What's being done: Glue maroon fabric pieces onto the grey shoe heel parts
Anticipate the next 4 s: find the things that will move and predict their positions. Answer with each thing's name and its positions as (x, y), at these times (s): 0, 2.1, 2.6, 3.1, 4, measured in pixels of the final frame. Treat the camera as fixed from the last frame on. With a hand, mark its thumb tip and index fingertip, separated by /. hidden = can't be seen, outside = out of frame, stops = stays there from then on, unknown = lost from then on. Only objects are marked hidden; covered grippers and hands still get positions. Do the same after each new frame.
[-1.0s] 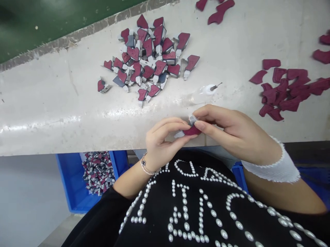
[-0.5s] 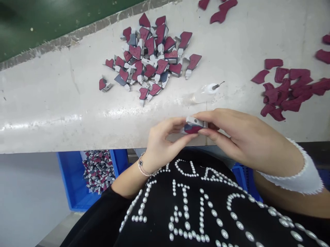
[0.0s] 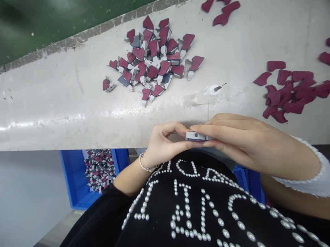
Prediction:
handful of maroon and grey heel parts: hidden hidden (62, 154) (79, 172) hidden

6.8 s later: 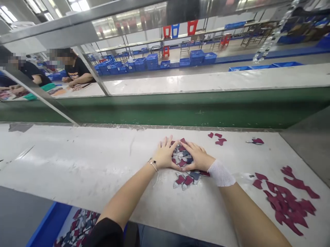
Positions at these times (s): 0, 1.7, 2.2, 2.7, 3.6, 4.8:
handful of maroon and grey heel parts: (181, 155) (133, 152) outside hidden hidden hidden
handful of maroon and grey heel parts: (186, 180) (186, 180) (186, 180) (186, 180) (164, 176) outside
a few maroon and grey heel parts: hidden hidden hidden (187, 177) (180, 174) (171, 180)
left hand: (183, 173)/(179, 141) (138, 151)/(135, 141) outside (135, 204)/(121, 181) (170, 189)/(166, 167) (23, 243)/(47, 230)

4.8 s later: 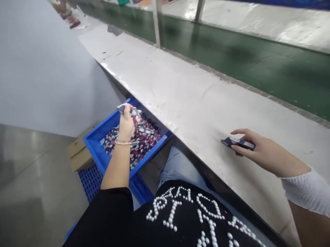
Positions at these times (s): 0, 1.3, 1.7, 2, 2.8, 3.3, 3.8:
a few maroon and grey heel parts: (238, 143) hidden (196, 146) (155, 158) hidden hidden hidden
left hand: (128, 103)/(135, 107) (135, 151)/(133, 142) (137, 159)/(139, 149) (142, 152)/(151, 149) (142, 144)/(144, 142) (143, 142)/(154, 149) (130, 156)/(135, 150)

